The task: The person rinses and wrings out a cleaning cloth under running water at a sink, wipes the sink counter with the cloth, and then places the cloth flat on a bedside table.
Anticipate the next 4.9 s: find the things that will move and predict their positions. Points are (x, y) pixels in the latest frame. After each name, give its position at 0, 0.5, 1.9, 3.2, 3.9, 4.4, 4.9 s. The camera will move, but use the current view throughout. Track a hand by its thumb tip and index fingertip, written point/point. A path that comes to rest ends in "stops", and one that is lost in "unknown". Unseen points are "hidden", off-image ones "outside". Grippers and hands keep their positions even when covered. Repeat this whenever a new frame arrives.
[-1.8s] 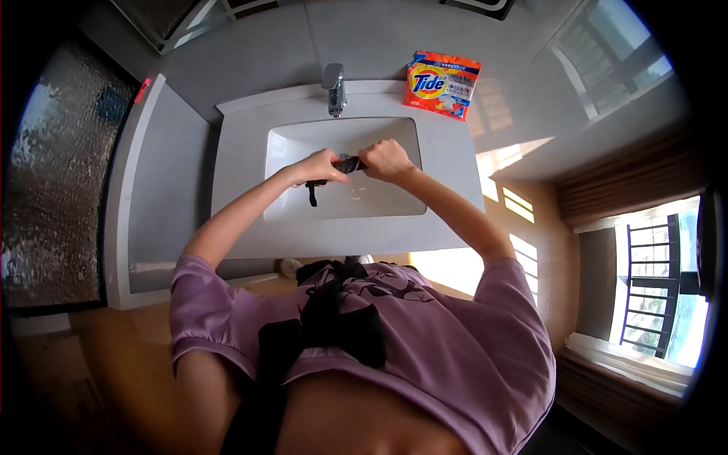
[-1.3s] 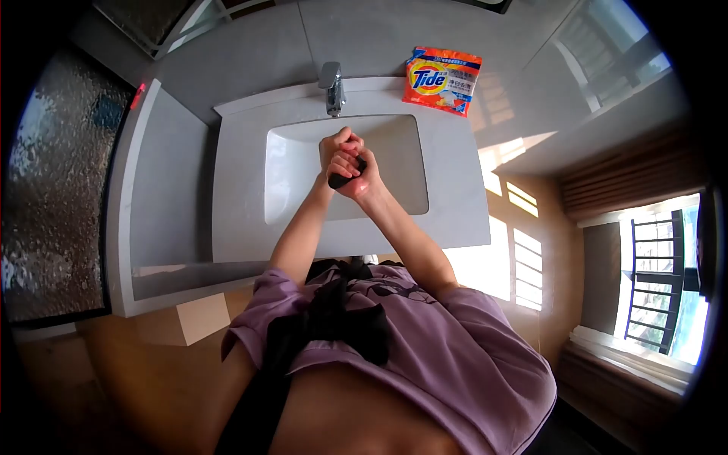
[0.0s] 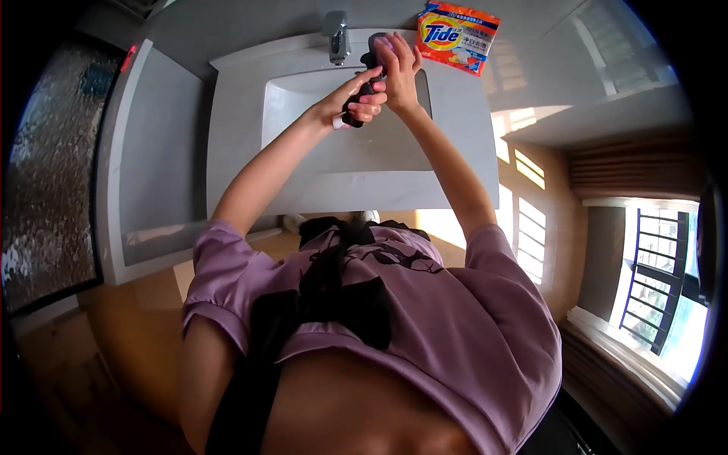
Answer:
purple and dark gray cleaning cloth: (366, 89) (359, 97) (363, 61) (351, 93) (347, 107) (349, 82) (340, 57)
left hand: (379, 70)/(373, 89) (358, 113)/(342, 114) (375, 75)/(365, 62) (355, 65)/(358, 93) (328, 105)/(325, 97) (347, 75)/(345, 68) (351, 49)/(353, 51)
right hand: (366, 72)/(378, 44) (379, 98)/(381, 96) (367, 49)/(381, 60) (356, 54)/(348, 42) (350, 123)/(358, 125) (335, 90)/(358, 99) (335, 18)/(358, 36)

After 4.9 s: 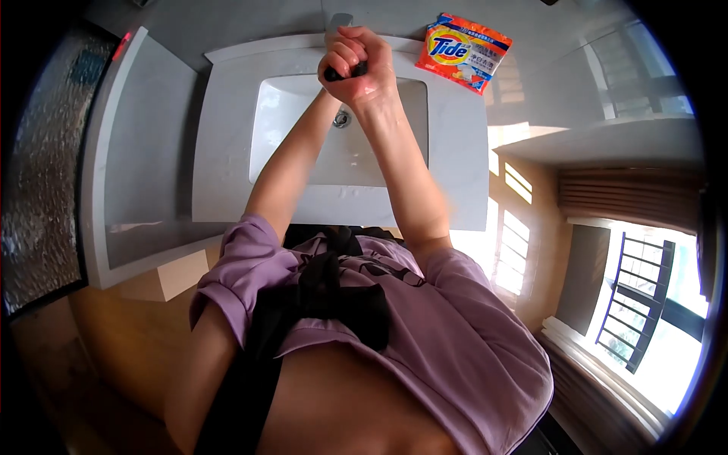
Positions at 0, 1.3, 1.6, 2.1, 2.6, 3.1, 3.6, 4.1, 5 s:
purple and dark gray cleaning cloth: (345, 72) (392, 88) (358, 76) (355, 114) (335, 109) (348, 92) (308, 53) (315, 78) (334, 115)
left hand: (356, 63)/(358, 64) (367, 103)/(363, 86) (353, 95)/(354, 96) (359, 102)/(369, 115) (322, 90)/(322, 85) (361, 88)/(350, 91) (336, 41)/(323, 61) (336, 65)/(330, 82) (340, 114)/(330, 106)
right hand: (345, 31)/(367, 53) (381, 83)/(386, 83) (385, 107)/(384, 88) (373, 86)/(354, 69) (326, 133)/(343, 132) (322, 93)/(349, 113) (266, 48)/(281, 62) (279, 70)/(286, 79) (332, 110)/(342, 118)

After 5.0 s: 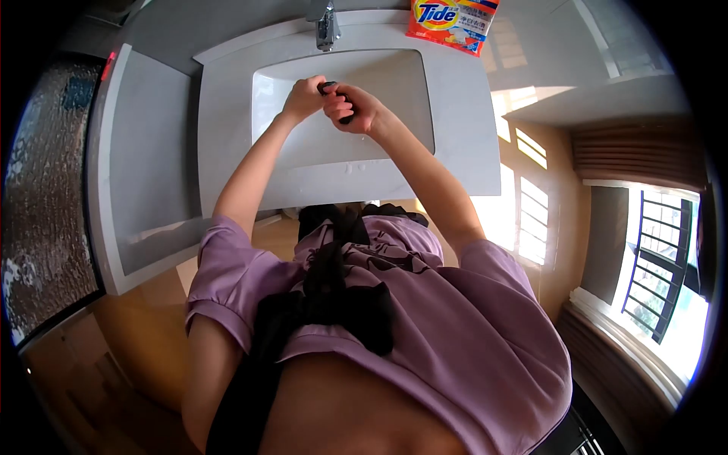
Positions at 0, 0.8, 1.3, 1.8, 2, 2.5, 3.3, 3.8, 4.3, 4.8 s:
purple and dark gray cleaning cloth: (331, 93) (462, 145) (437, 151) (376, 129) (317, 130) (209, 185) (275, 136) (324, 148) (333, 141) (357, 91)
left hand: (337, 92)/(327, 86) (292, 71)/(307, 70) (303, 97)/(299, 105) (311, 97)/(327, 98) (306, 122)/(316, 118) (190, 174)/(191, 161) (280, 134)/(281, 130) (302, 135)/(311, 110) (310, 135)/(322, 128) (336, 110)/(331, 92)
right hand: (328, 88)/(339, 94) (462, 147)/(458, 155) (432, 155)/(432, 168) (365, 151)/(379, 145) (323, 158)/(318, 138) (341, 90)/(329, 87) (314, 120)/(315, 148) (340, 129)/(335, 131) (369, 117)/(357, 117) (371, 71)/(375, 68)

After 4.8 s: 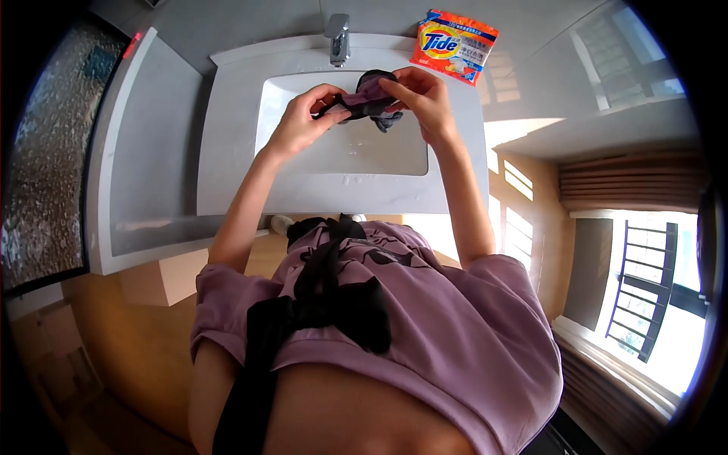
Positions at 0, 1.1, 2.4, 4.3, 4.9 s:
purple and dark gray cleaning cloth: (369, 100) (321, 114) (332, 128) (297, 148) (312, 106)
left hand: (348, 116)/(344, 100) (290, 110)/(275, 107) (270, 125)/(267, 118) (335, 45)/(355, 50) (341, 79)/(339, 90)
right hand: (384, 83)/(387, 81) (364, 106)/(361, 93) (398, 106)/(391, 100) (330, 123)/(314, 119) (340, 112)/(332, 98)

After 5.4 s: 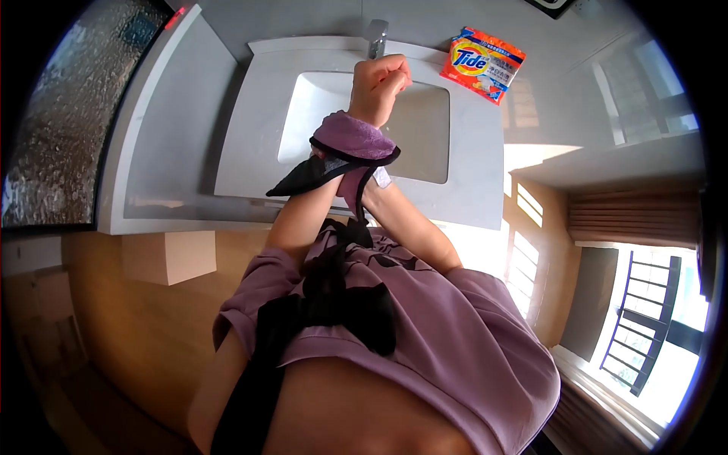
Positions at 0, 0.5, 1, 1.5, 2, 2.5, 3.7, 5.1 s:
purple and dark gray cleaning cloth: (351, 148) (386, 135) (405, 139) (362, 136) (392, 169) (364, 154) (349, 143) (301, 160)
left hand: (398, 69)/(401, 81) (366, 61)/(374, 65) (380, 69)/(415, 56) (385, 130)/(380, 109) (413, 144)/(411, 134) (349, 103)/(353, 82) (324, 121)/(336, 108) (294, 139)/(313, 114)
right hand: (342, 127)/(334, 126) (374, 103)/(372, 86) (393, 101)/(392, 88) (363, 128)/(360, 102) (377, 78)/(369, 73) (373, 88)/(352, 86) (334, 156)/(326, 127) (349, 141)/(352, 111)

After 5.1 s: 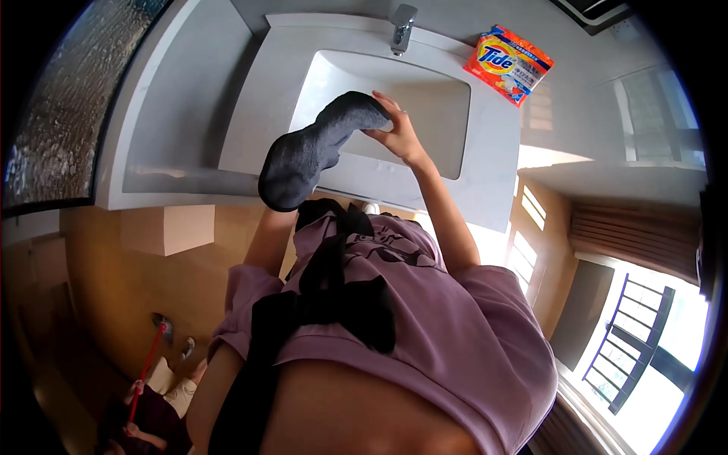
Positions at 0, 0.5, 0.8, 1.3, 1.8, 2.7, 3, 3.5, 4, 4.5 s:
purple and dark gray cleaning cloth: (315, 144) (319, 154) (295, 110) (272, 44) (290, 48) (262, 142) (341, 163) (472, 207) (489, 171) (496, 128)
left hand: (311, 125)/(334, 98) (235, 158)/(272, 149) (242, 105)/(247, 100) (227, 72)/(236, 66) (284, 41)/(284, 29) (257, 153)/(249, 135) (336, 171)/(331, 147) (474, 225)/(485, 204) (491, 170)/(497, 147) (503, 126)/(508, 110)
right hand: (366, 128)/(373, 97) (368, 131)/(353, 120) (352, 82)/(348, 77) (301, 67)/(304, 58) (295, 44)/(303, 30) (260, 157)/(261, 134) (341, 179)/(346, 154) (475, 230)/(489, 214) (496, 176)/(509, 164) (506, 132)/(518, 125)

